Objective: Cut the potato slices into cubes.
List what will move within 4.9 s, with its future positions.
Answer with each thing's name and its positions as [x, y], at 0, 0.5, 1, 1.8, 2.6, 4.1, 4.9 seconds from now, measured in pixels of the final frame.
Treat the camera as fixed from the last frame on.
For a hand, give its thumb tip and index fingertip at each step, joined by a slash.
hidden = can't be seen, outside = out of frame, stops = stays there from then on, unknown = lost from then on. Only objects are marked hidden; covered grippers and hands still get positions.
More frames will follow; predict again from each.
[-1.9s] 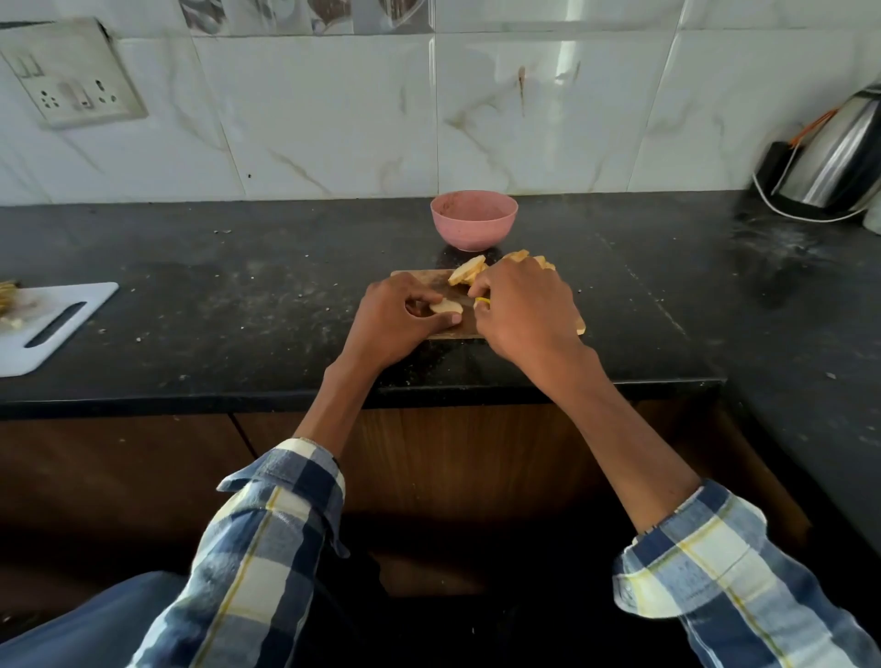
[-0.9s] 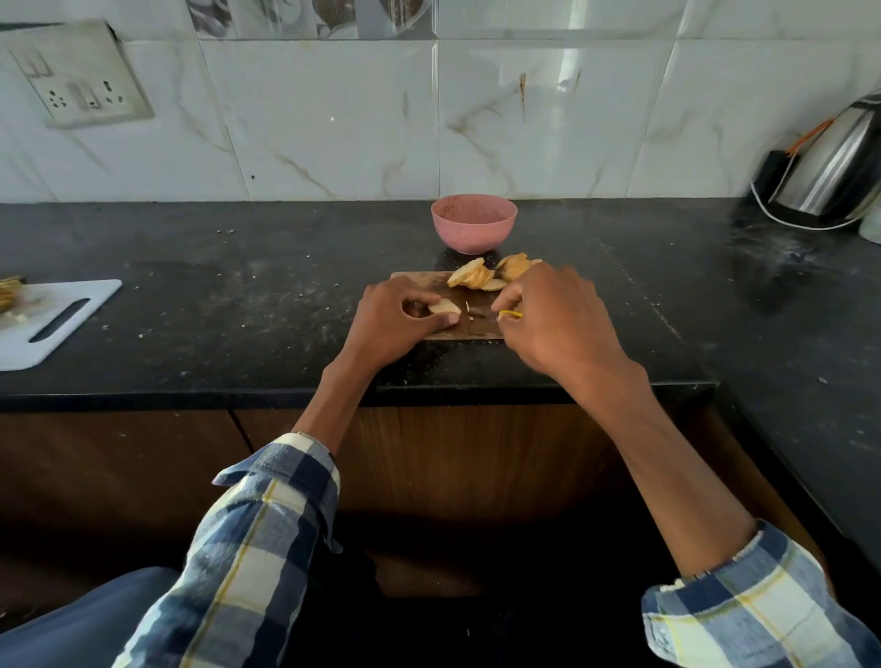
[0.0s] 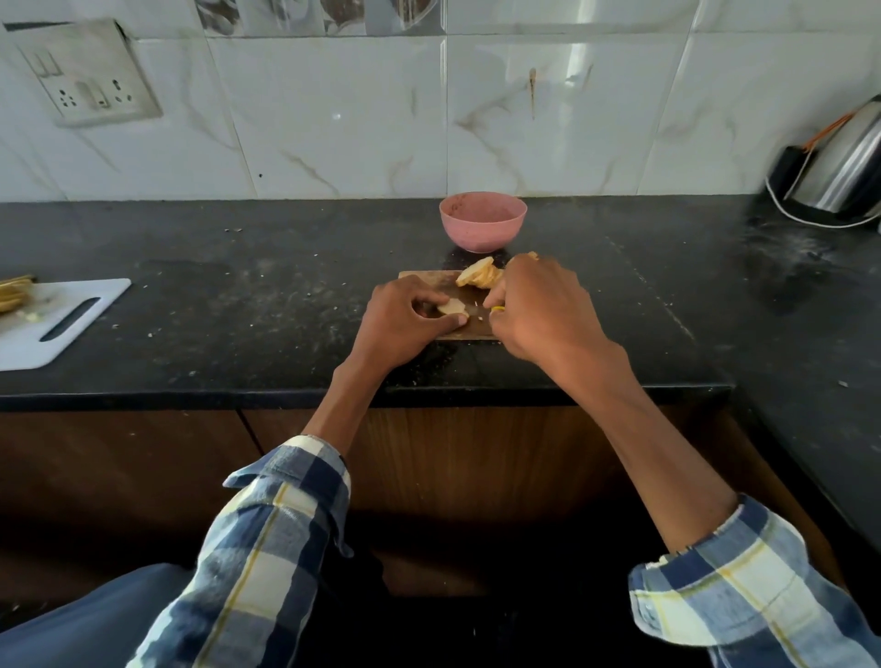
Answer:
yellow-handled knife: [494, 310] [491, 297] [482, 312] [498, 312] [469, 308] [481, 296] [465, 302]
right hand: [501, 314]/[499, 292] [489, 298]/[486, 283] [480, 312]/[482, 287] [493, 312]/[491, 293] [471, 308]/[478, 287] [478, 299]/[484, 277] [458, 303]/[468, 282]

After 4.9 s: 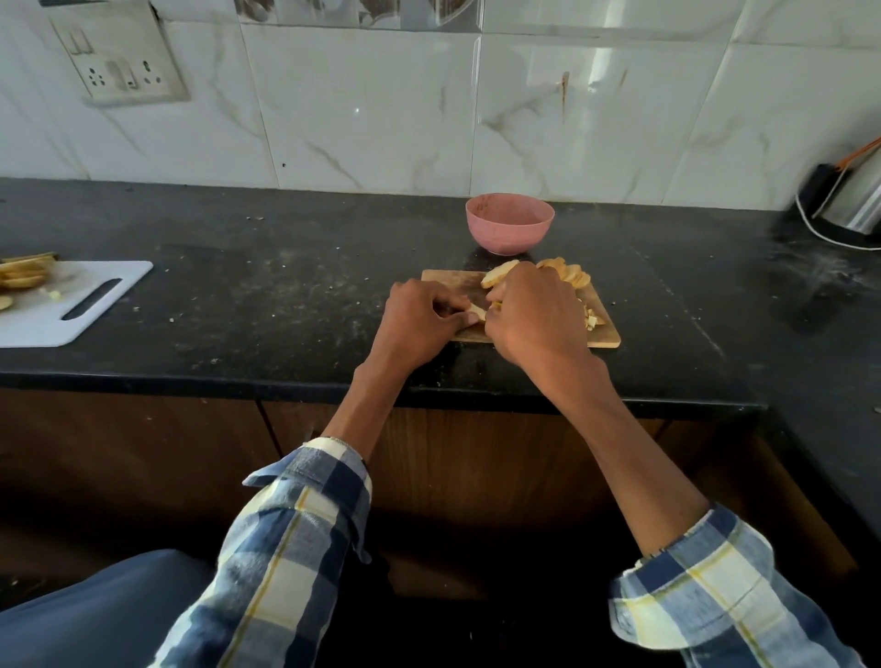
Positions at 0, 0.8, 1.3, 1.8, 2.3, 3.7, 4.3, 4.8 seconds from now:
yellow-handled knife: [494, 304] [522, 336] [493, 302] [484, 316] [512, 331] [503, 289] [534, 287] [518, 287]
potato slice: [475, 313] [486, 315] [476, 312] [473, 310] [483, 313] [487, 316] [501, 316] [497, 316]
left hand: [470, 317]/[468, 306] [472, 316]/[469, 304] [468, 315]/[466, 306] [467, 316]/[469, 310] [467, 314]/[468, 308] [472, 325]/[495, 300] [501, 319]/[497, 304] [476, 319]/[489, 300]
right hand: [487, 306]/[498, 284] [516, 339]/[522, 317] [488, 304]/[496, 284] [492, 319]/[506, 292] [505, 334]/[508, 317] [510, 298]/[506, 292] [520, 311]/[529, 303] [508, 317]/[515, 305]

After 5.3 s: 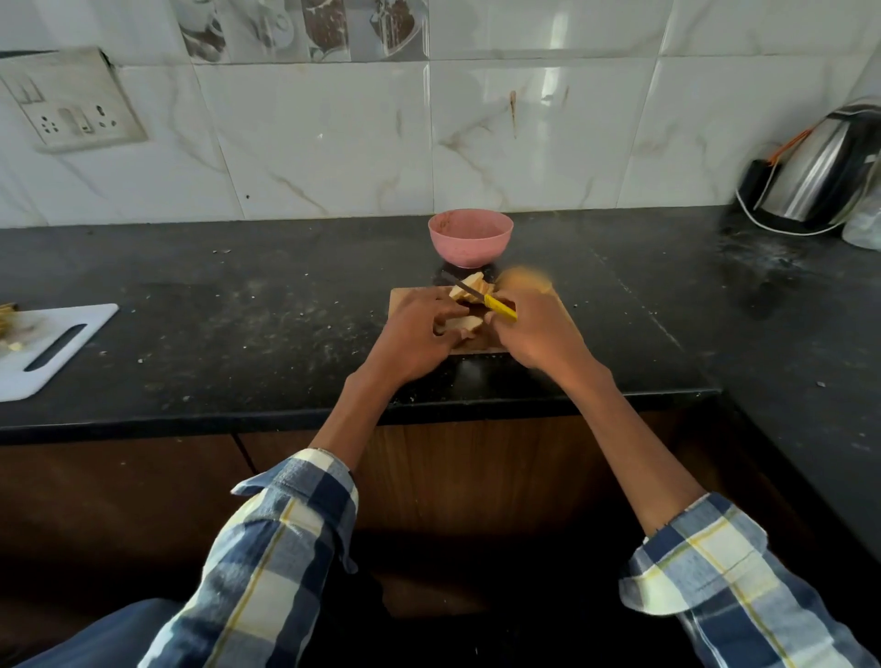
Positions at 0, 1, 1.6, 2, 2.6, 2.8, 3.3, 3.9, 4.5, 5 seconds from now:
yellow-handled knife: [487, 300] [495, 334] [507, 349] [478, 332] [495, 350] [491, 352] [484, 344] stops
right hand: [487, 312]/[490, 304] [489, 339]/[491, 318] [502, 356]/[508, 338] [476, 354]/[483, 323] [485, 363]/[495, 336] [484, 360]/[493, 338] [477, 350]/[484, 330] [475, 359]/[482, 332] [478, 358]/[486, 338] [473, 370]/[482, 334]

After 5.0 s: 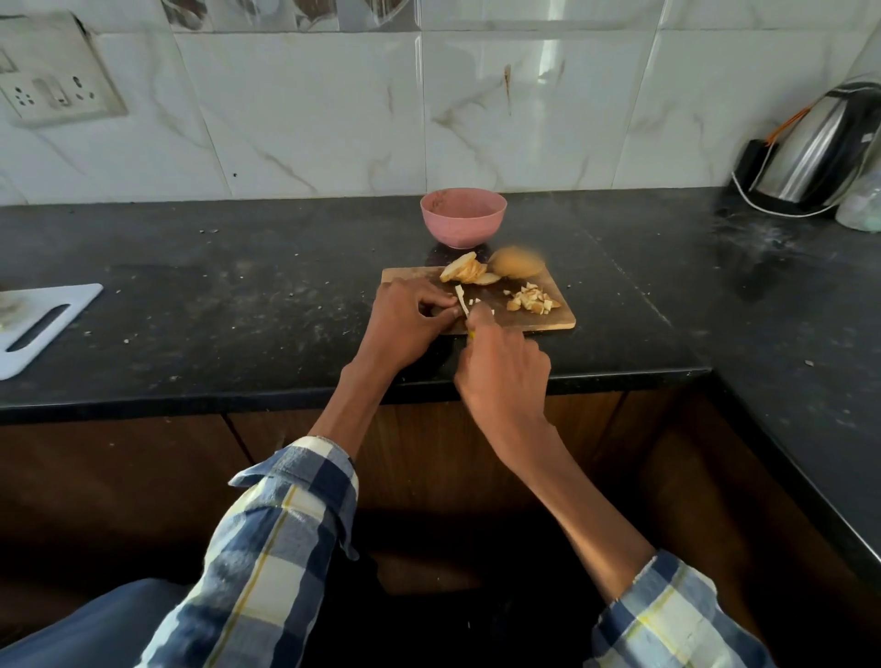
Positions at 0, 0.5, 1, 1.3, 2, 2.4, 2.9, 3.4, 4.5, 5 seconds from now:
yellow-handled knife: [469, 326] [481, 332] [456, 312] [471, 334] [451, 312] [467, 328] [457, 330] [459, 329] [462, 325] [457, 333]
left hand: [453, 310]/[457, 300] [449, 310]/[454, 294] [448, 311]/[453, 311] [447, 311]/[451, 300] [443, 314]/[449, 319] [443, 312]/[448, 306] [437, 311]/[442, 306] [438, 309]/[442, 305] [426, 296]/[434, 288] [417, 297]/[445, 287]
right hand: [465, 349]/[473, 314] [476, 340]/[486, 317] [445, 346]/[458, 305] [465, 350]/[475, 321] [448, 344]/[456, 308] [461, 344]/[471, 313] [456, 338]/[461, 321] [457, 346]/[464, 315] [458, 336]/[465, 320] [456, 344]/[467, 338]

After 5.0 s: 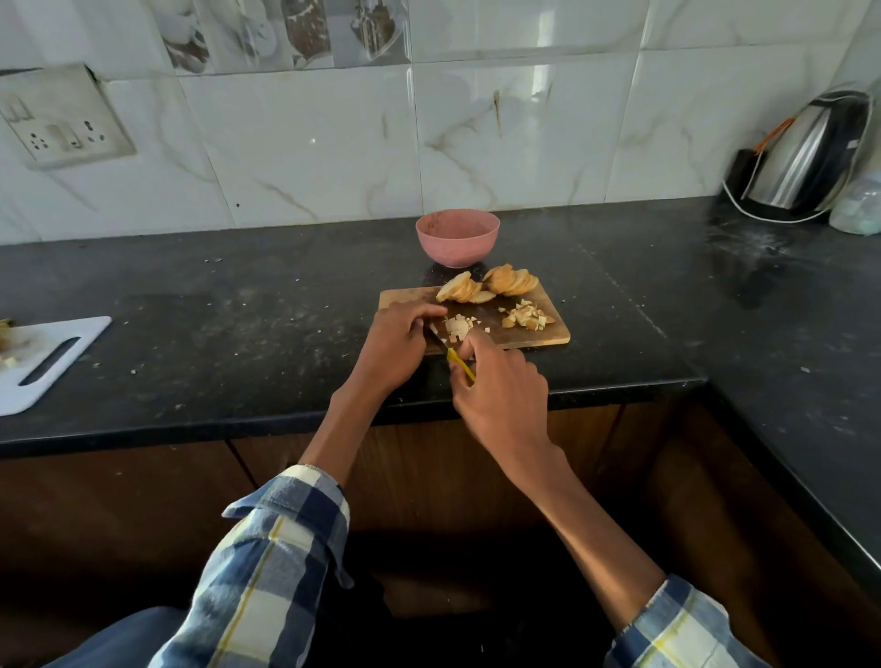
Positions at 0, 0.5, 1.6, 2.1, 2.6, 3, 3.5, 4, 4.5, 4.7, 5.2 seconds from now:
yellow-handled knife: [452, 353] [511, 340] [512, 346] [509, 334] [519, 263] [515, 268] [514, 270] [513, 270] [493, 284] [484, 289] [472, 307]
potato slice: [460, 326] [495, 319] [509, 318] hidden hidden hidden hidden hidden hidden hidden hidden
potato slice: [453, 285] [453, 285] [453, 285] [453, 285] [455, 282] [455, 282] [451, 278] [439, 323] stops
left hand: [413, 318]/[440, 307] [451, 332]/[479, 311] [475, 321]/[488, 302] [470, 302]/[484, 289] [456, 281]/[462, 266] [467, 276]/[453, 271] [471, 274]/[457, 262] [432, 325]/[456, 297] [461, 330]/[440, 309] [454, 337]/[444, 302] [448, 336]/[436, 303]
right hand: [452, 363]/[461, 357] [516, 347]/[524, 342] [512, 351]/[525, 348] [506, 344]/[519, 335] [517, 274]/[525, 273] [518, 277]/[524, 278] [518, 279]/[523, 282] [516, 280]/[522, 280] [501, 294]/[504, 287] [492, 298]/[494, 288] [475, 309]/[476, 286]

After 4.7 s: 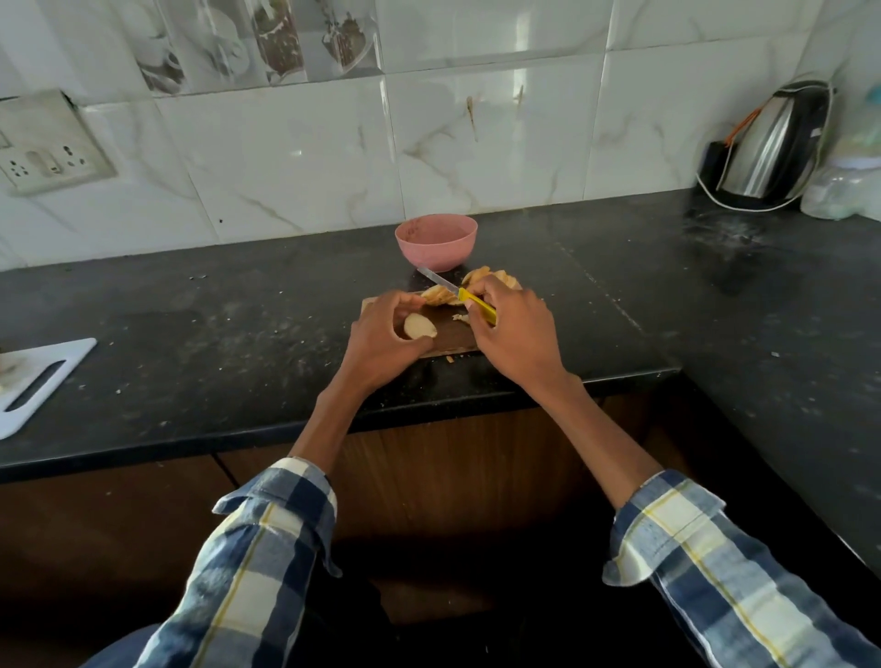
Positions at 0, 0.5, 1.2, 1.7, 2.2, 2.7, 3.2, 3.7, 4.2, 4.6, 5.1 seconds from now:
yellow-handled knife: [460, 292] [448, 310] [447, 320] [463, 341] [442, 319] [441, 324] [453, 323] [426, 315] [449, 338] [443, 312] [423, 315]
left hand: [433, 341]/[423, 307] [428, 340]/[416, 308] [425, 337]/[414, 310] [426, 336]/[414, 311] [424, 338]/[412, 311] [426, 337]/[412, 311] [423, 340]/[409, 312] stops
right hand: [468, 300]/[470, 290] [451, 312]/[451, 290] [441, 320]/[444, 308] [465, 340]/[465, 326] [438, 319]/[442, 305] [440, 328]/[443, 314] [454, 324]/[455, 311] [425, 317]/[429, 306] [453, 341]/[452, 329] [443, 313]/[446, 301] [418, 325]/[422, 310]

